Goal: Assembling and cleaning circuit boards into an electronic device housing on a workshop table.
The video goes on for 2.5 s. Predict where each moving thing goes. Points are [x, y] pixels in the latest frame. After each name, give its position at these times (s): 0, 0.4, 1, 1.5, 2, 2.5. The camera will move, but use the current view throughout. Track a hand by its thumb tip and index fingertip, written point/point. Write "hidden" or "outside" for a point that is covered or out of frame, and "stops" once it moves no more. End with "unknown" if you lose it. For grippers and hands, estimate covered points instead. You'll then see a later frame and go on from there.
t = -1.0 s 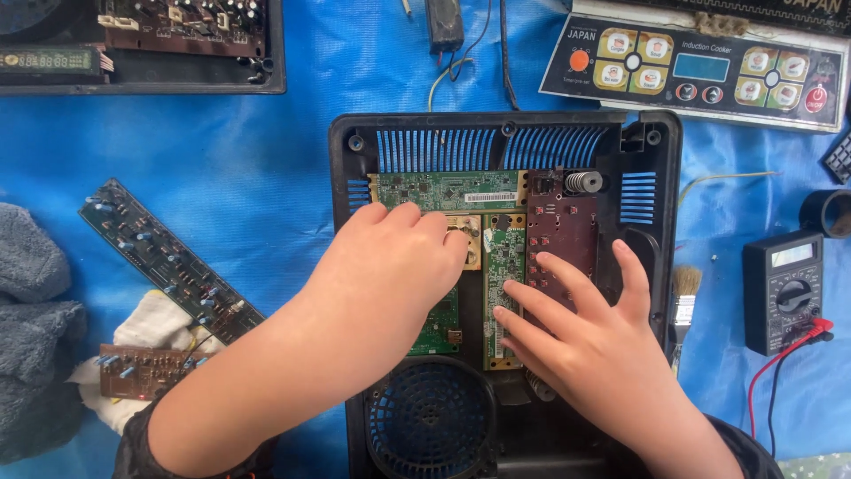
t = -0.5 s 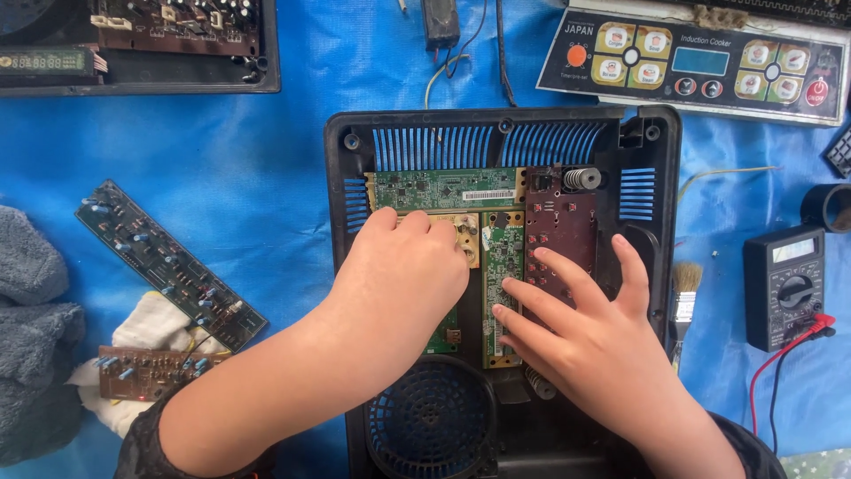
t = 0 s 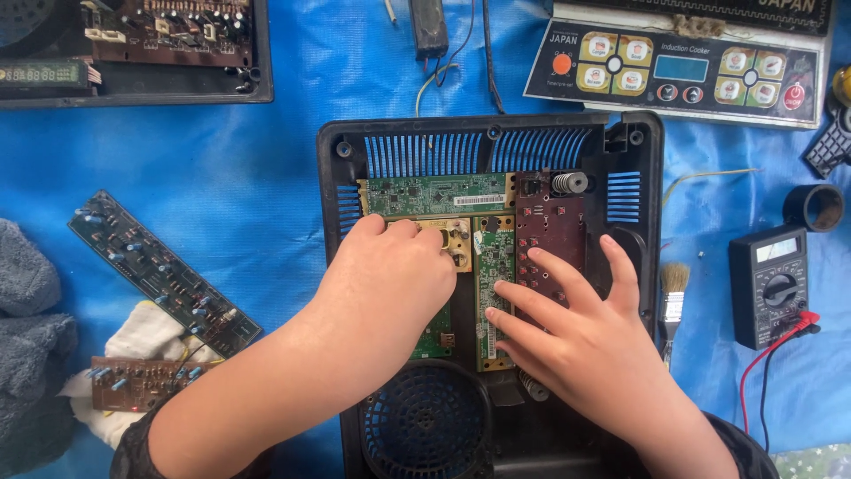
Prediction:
left hand: [394, 300]/[418, 298] [420, 199]/[454, 184] [390, 201]/[434, 195] [389, 196]/[427, 196] [421, 438]/[435, 457] [198, 473]/[138, 444]
right hand: [498, 335]/[494, 316] [518, 315]/[526, 299] [533, 304]/[532, 300] [623, 320]/[613, 306] [569, 427]/[554, 416] [569, 426]/[557, 408]

